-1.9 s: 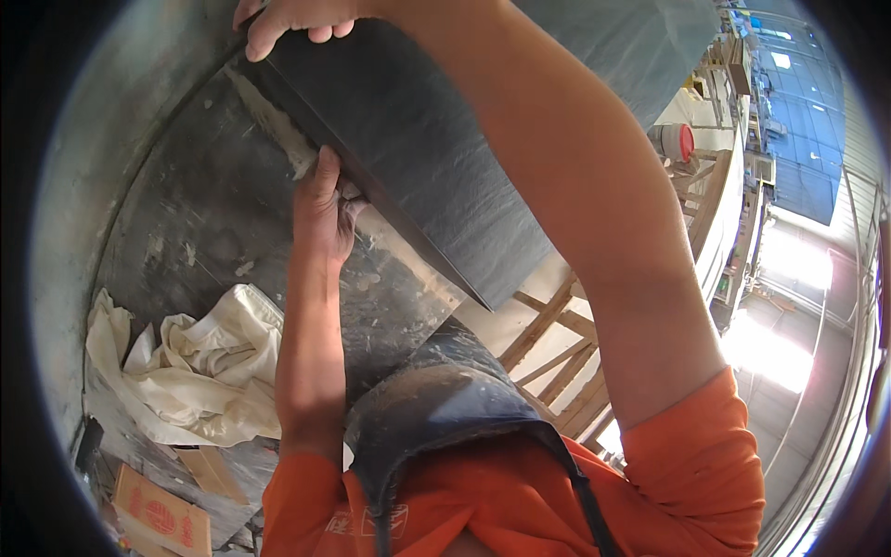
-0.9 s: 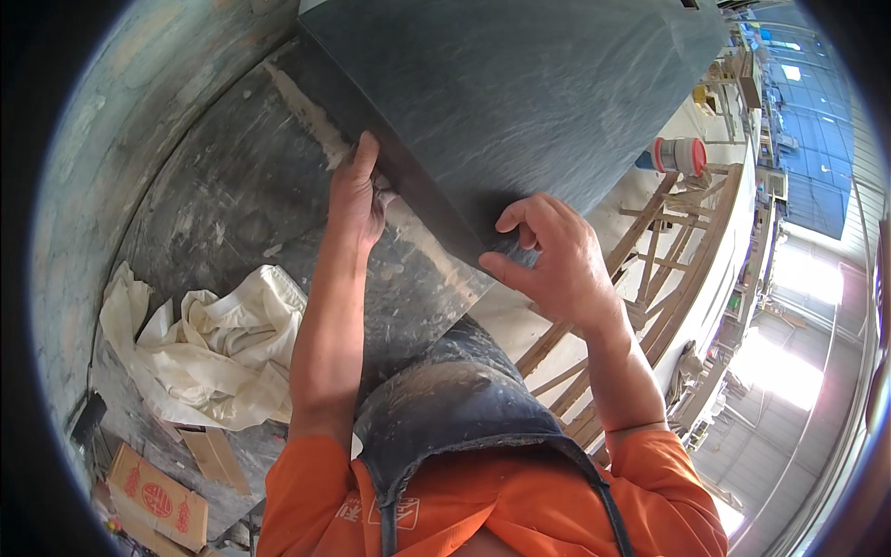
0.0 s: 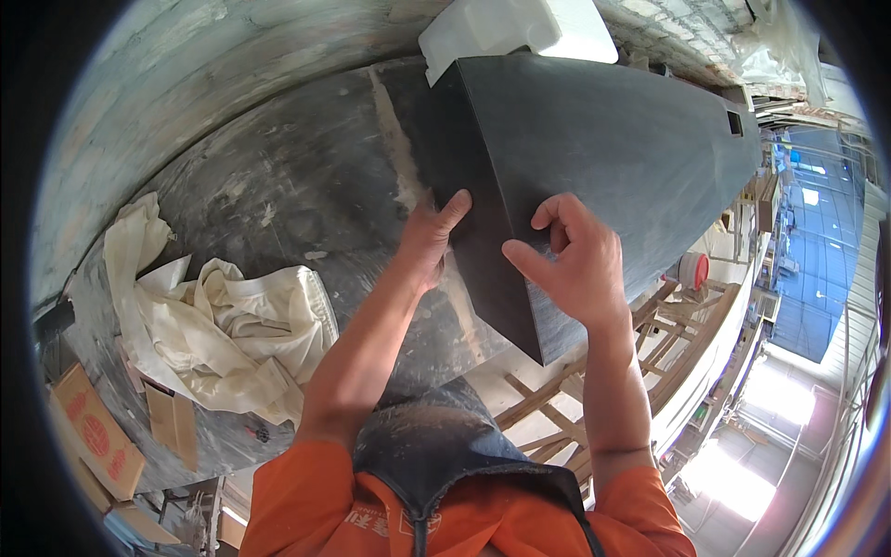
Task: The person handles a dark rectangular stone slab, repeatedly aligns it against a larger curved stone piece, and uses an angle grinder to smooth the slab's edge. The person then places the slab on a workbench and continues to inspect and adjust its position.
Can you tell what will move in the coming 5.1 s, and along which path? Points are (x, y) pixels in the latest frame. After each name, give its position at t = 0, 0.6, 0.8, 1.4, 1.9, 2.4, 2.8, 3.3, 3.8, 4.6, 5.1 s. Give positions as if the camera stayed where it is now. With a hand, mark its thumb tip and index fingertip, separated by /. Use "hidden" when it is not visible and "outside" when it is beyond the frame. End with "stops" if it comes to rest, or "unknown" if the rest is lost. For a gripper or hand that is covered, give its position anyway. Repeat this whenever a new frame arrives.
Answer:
dark rectangular stone slab: (473, 216) (475, 215) (455, 235) (415, 426) (537, 515) (601, 492) (624, 473) (666, 390) (721, 357) (754, 260) (763, 220)
left hand: (464, 190)/(462, 183) (465, 195)/(460, 184) (441, 199)/(451, 196) (420, 390)/(401, 337) (519, 501)/(509, 446) (596, 482)/(593, 443) (636, 444)/(628, 416) (683, 365)/(670, 352) (725, 335)/(718, 320) (754, 245)/(746, 240) (765, 207)/(758, 203)
right hand: (515, 251)/(546, 230) (504, 243)/(512, 191) (483, 265)/(486, 207) (432, 492)/(432, 460) (573, 544)/(582, 530) (612, 521)/(648, 493) (654, 497)/(687, 469) (642, 436)/(651, 413) (739, 374)/(742, 359) (764, 273)/(764, 264) (758, 245)/(758, 240)

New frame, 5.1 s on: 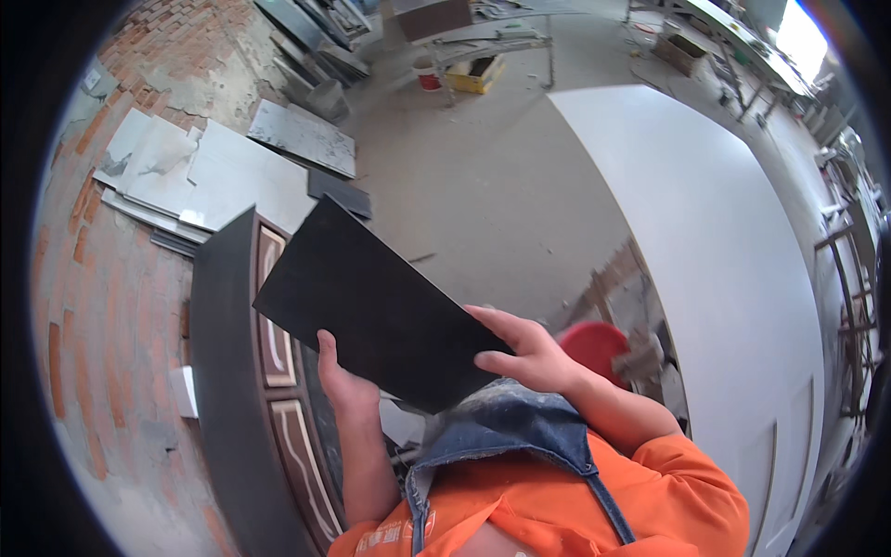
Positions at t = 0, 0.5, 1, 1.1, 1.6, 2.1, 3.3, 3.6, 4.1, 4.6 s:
dark rectangular stone slab: (379, 309) (362, 88) (516, 12) (533, 12) (547, 10) (551, 21) hidden hidden (556, 5) (556, 5)
teal angle grinder: hidden hidden hidden hidden hidden hidden (754, 38) (754, 38) (763, 54) (719, 9)
left hand: (324, 331)/(336, 310) (312, 116)/(331, 113) (490, 4)/(500, 14) (507, 3)/(515, 14) outside/(531, 10) (535, 10)/(531, 22) (637, 26)/(632, 28) (652, 31)/(648, 33) (696, 40)/(692, 45) (707, 12)/(697, 11)
right hand: (481, 360)/(467, 310) (471, 118)/(462, 96) (538, 26)/(547, 27) (553, 32)/(560, 34) (601, 27)/(600, 32) (645, 24)/(644, 28) (733, 33)/(733, 35) (760, 54)/(761, 58) (763, 58)/(762, 61) (720, 16)/(720, 17)

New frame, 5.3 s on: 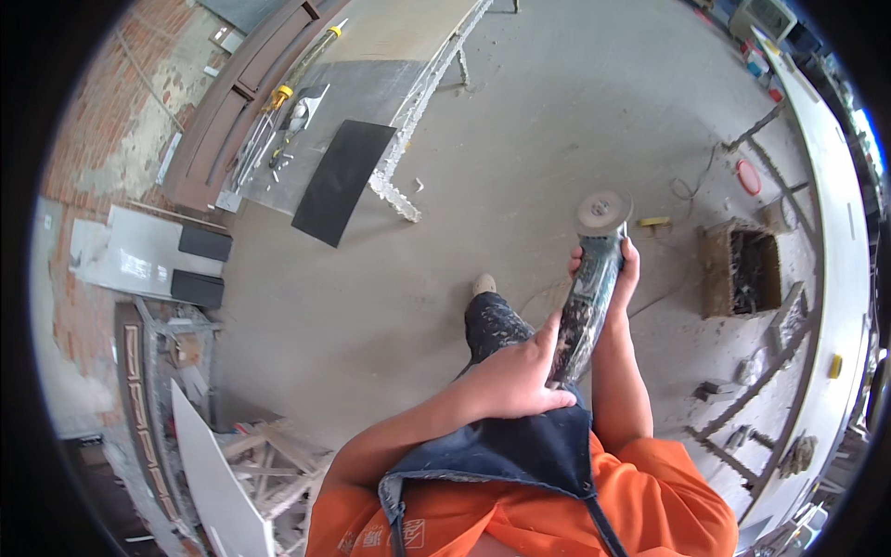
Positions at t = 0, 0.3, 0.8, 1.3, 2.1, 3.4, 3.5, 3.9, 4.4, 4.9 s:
teal angle grinder: (592, 285) (469, 198) (409, 193) (406, 188) (395, 203) (375, 241) (373, 248) (368, 267) (368, 241) (377, 216)
left hand: (568, 391)/(553, 312) (458, 302)/(441, 244) (378, 167)/(386, 142) (377, 164)/(389, 140) stops
right hand: (629, 239)/(588, 232) (506, 179)/(474, 184) (429, 175)/(422, 173) (422, 155)/(420, 151) (404, 182)/(409, 174) (364, 266)/(366, 253) (360, 276)/(362, 262) (362, 287)/(361, 285) (361, 274)/(361, 269) (370, 250)/(371, 248)

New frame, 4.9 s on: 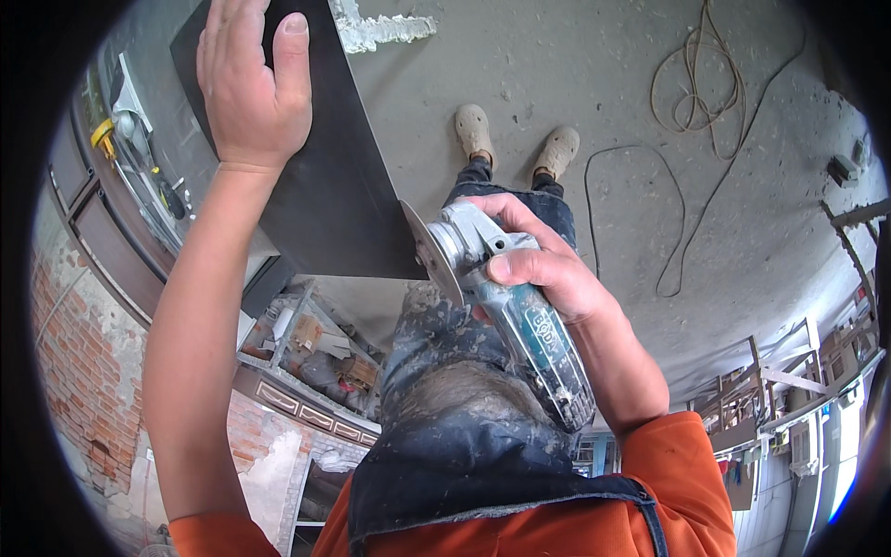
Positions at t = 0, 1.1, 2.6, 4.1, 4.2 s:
dark rectangular stone slab: (306, 146) (295, 99) (296, 146) (287, 102) (286, 104)
teal angle grinder: (512, 309) (466, 87) (459, 244) (445, 99) (443, 78)
left hand: (289, 25)/outside (307, 37)/outside (262, 38)/outside (285, 48)/outside (288, 49)/outside
right hand: (487, 263)/(458, 209) outside (422, 212)/(400, 147) (432, 16)/(400, 21) outside

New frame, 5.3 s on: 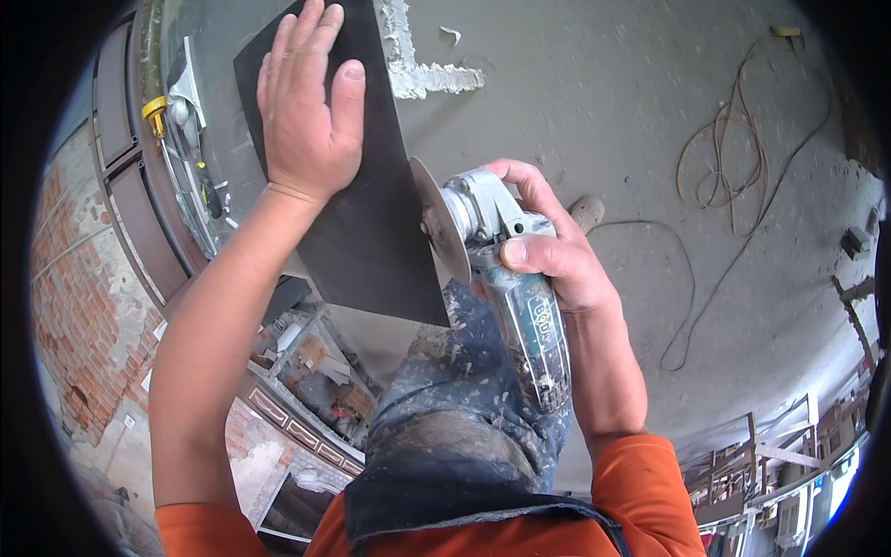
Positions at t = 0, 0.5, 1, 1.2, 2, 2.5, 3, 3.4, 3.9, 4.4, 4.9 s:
dark rectangular stone slab: (348, 174) (348, 180) (347, 177) (346, 177) (344, 151) (344, 152) (348, 175) (346, 180) (348, 162) (345, 158) (349, 166)
teal angle grinder: (512, 290) (516, 360) (511, 345) (512, 310) (492, 152) (498, 144) (523, 296) (520, 359) (512, 290) (507, 92) (518, 281)
left hand: (352, 70)/(332, 13) (339, 61)/(321, 11) (342, 66)/(322, 16) (347, 67)/(333, 12) (359, 81)/(341, 20) (356, 80)/(341, 15) (344, 65)/(335, 9) (336, 59)/(331, 8) (355, 66)/(341, 10) (366, 82)/(351, 20) (355, 64)/(344, 6)
right hand: (503, 252)/(480, 171) (506, 344)/(487, 267) (497, 308)/(479, 242) (494, 265)/(476, 203) (472, 40)/(454, 36) (476, 43)/(458, 28) (515, 263)/(482, 182) (504, 336)/(480, 263) (487, 213)/(470, 172) outside (502, 212)/(480, 162)

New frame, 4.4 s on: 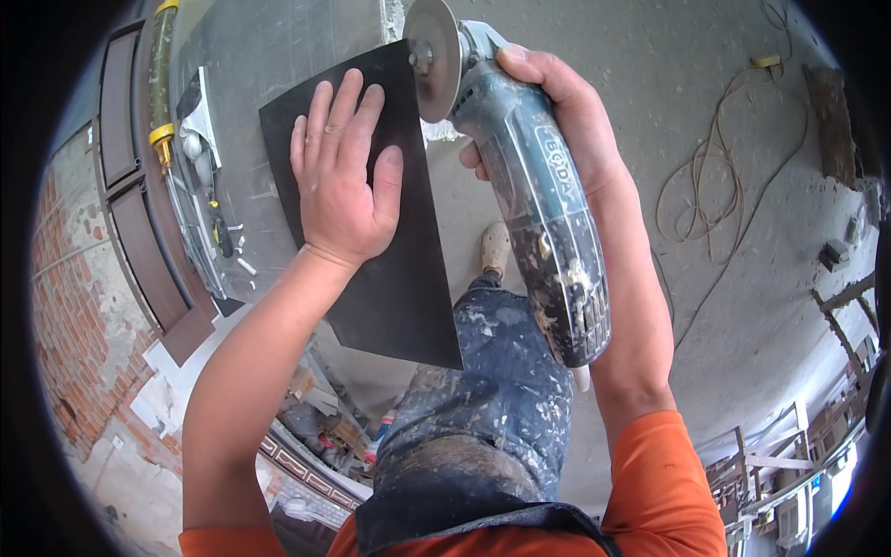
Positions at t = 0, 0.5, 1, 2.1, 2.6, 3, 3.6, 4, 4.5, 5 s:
dark rectangular stone slab: (373, 223) (378, 232) (374, 241) (356, 251) (354, 250) (352, 253) (340, 247) (346, 243) (330, 240) (345, 241)
teal angle grinder: (522, 181) (524, 333) (522, 403) (474, 343) (485, 363) (484, 360) (477, 351) (445, 264) (486, 369) (492, 352)
left hand: (392, 151)/(380, 89) (386, 138)/(376, 77) (362, 134)/(350, 80) (349, 123)/(334, 70) (352, 126)/(331, 70) (349, 125)/(328, 68) (333, 123)/(318, 68) (339, 126)/(319, 70) (328, 123)/(306, 70) (340, 126)/(322, 68)
right hand: (499, 61)/(475, 78) (516, 282)/(490, 229) (511, 384)/(490, 323) (457, 305)/(452, 252) (462, 347)/(461, 292) (460, 346)/(460, 287) (453, 335)/(453, 275) (438, 226)/(434, 170) (464, 367)/(464, 311) (480, 316)/(470, 284)

